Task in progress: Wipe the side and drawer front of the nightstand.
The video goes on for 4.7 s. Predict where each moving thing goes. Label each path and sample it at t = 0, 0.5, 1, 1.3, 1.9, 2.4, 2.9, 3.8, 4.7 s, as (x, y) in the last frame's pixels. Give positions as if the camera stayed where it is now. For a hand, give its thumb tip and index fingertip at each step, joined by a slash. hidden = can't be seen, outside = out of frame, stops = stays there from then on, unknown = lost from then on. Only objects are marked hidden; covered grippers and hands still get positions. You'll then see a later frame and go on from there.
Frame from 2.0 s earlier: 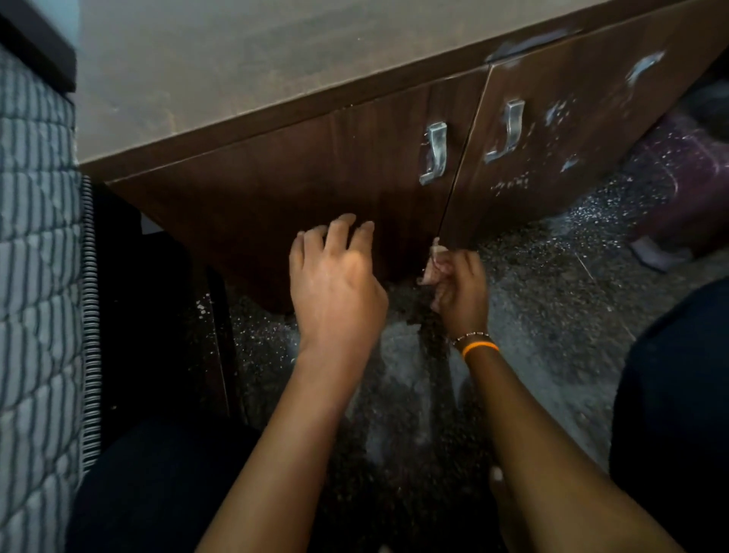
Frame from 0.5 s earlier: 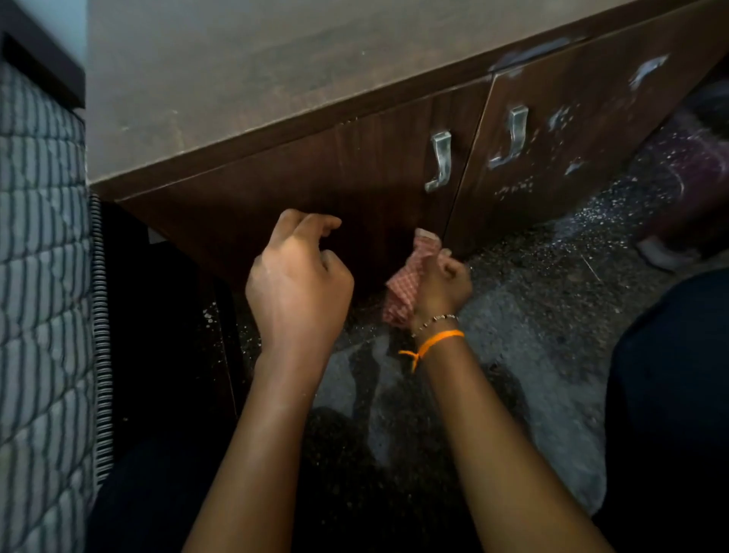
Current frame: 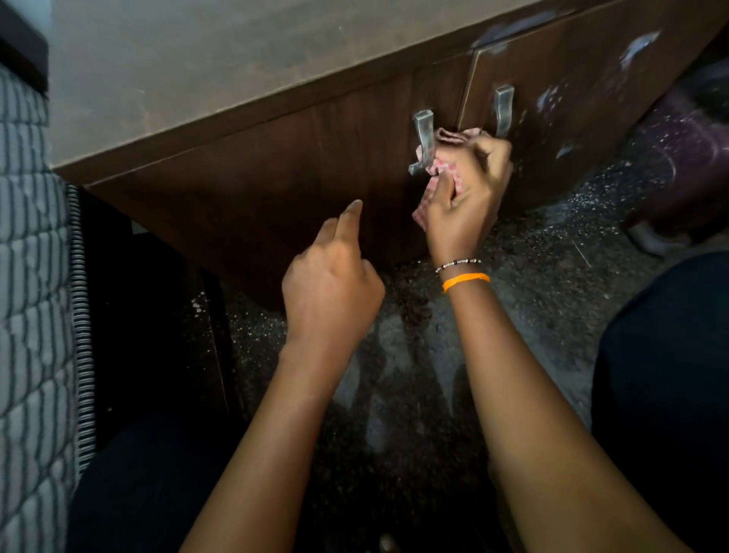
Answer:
red checkered rag: (442, 171) (441, 158) (404, 288) (475, 153) (464, 199) (458, 226) (423, 291) (579, 2) (522, 35)
left hand: (354, 253)/(355, 184) (393, 237)/(415, 147) (401, 221)/(414, 131) (396, 210)/(426, 128) unknown
right hand: (447, 180)/(436, 145) (423, 168)/(434, 152) (430, 255)/(434, 243) (473, 150)/(482, 131) unknown

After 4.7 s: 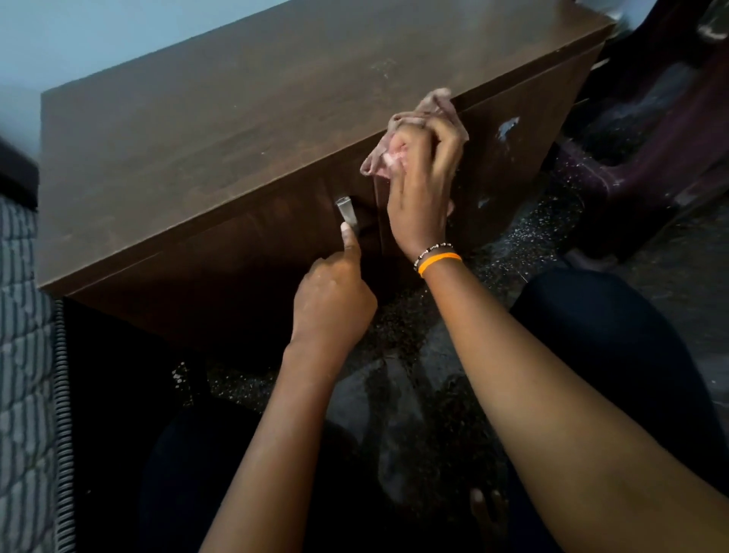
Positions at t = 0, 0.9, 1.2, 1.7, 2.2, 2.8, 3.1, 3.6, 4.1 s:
red checkered rag: (404, 139) (498, 156) (547, 119) (538, 142) (439, 189) (429, 247) (435, 250) (467, 228) (470, 188)
left hand: (352, 276)/(346, 217) (442, 171)/(456, 100) (425, 187)/(445, 106) (424, 187)/(448, 108) (381, 252)/(406, 205) (406, 239)/(401, 201) (387, 242)/(408, 200) (390, 241)/(427, 199) (393, 242)/(434, 226)
right hand: (401, 150)/(403, 123) (477, 158)/(496, 146) (541, 114)/(562, 108) (531, 139)/(557, 124) (419, 205)/(412, 197) (427, 243)/(446, 233) (429, 248)/(448, 233) (453, 235)/(461, 237) (423, 206)/(458, 190)

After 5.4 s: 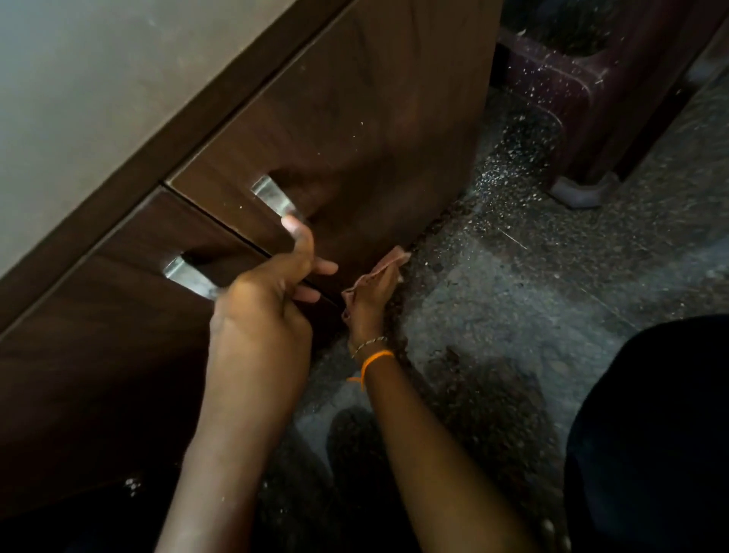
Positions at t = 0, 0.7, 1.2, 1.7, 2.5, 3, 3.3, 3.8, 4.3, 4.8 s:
red checkered rag: (375, 275) (352, 163) (365, 302) (232, 214) (285, 228) (325, 331) (284, 259) (338, 354) (110, 478) hidden
left hand: (279, 300)/(324, 211) (289, 297)/(325, 213) (281, 320)/(306, 234) (162, 373)/(222, 321) (183, 371)/(235, 321) (181, 368)/(223, 303) (213, 353)/(237, 291) (258, 415)/(265, 360) (0, 482)/(153, 468) unknown
right hand: (357, 271)/(397, 258) (348, 219)/(332, 184) (382, 297)/(365, 297) (244, 250)/(235, 219) (282, 239)/(275, 198) (334, 327)/(328, 314) (275, 279)/(266, 253) (339, 338)/(341, 316) (76, 304)/(149, 319) unknown

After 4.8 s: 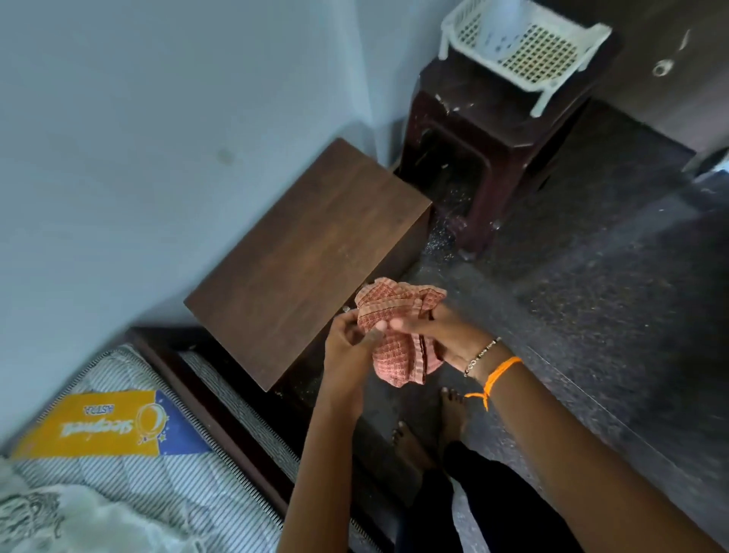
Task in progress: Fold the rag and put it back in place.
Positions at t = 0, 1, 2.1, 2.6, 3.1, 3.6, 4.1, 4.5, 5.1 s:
red checkered rag: (399, 330) (455, 117) (447, 43) (463, 12) (490, 2) (508, 4) (489, 13) (504, 5) (501, 53)
left hand: (384, 323)/(371, 311) (375, 210)/(419, 231) (376, 49)/(387, 44) (441, 5)/(435, 4) outside outside (497, 5)/outside (499, 0)/outside (498, 40)/(458, 32)
right hand: (388, 323)/(381, 310) (460, 80)/(445, 56) outside outside outside outside (527, 7)/(509, 44) outside (513, 50)/(505, 54)

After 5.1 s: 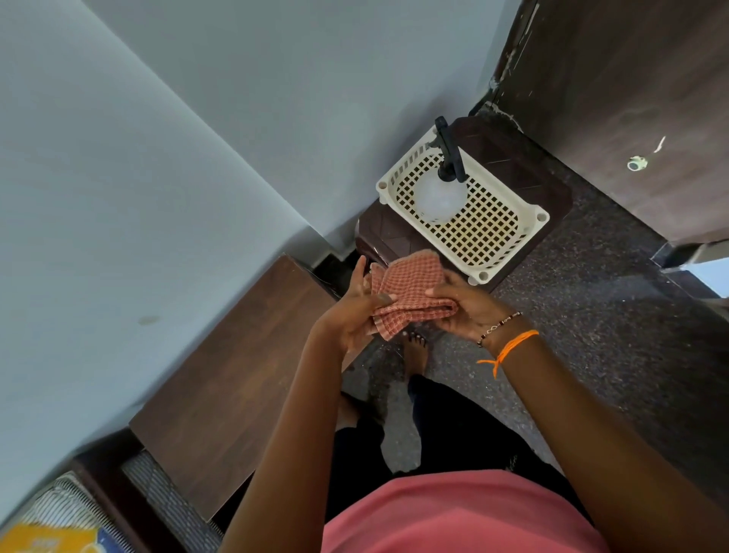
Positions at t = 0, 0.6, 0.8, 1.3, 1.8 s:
red checkered rag: (410, 293) (445, 289) (452, 282) (487, 225) (479, 224)
left hand: (399, 303)/(370, 256) (404, 284)/(426, 273) (408, 280)/(423, 283) (462, 261)/(474, 235) (459, 259)/(467, 246)
right hand: (423, 291)/(420, 277) (471, 266)/(471, 267) (463, 265)/(465, 248) (504, 221)/(508, 205) (508, 232)/(497, 215)

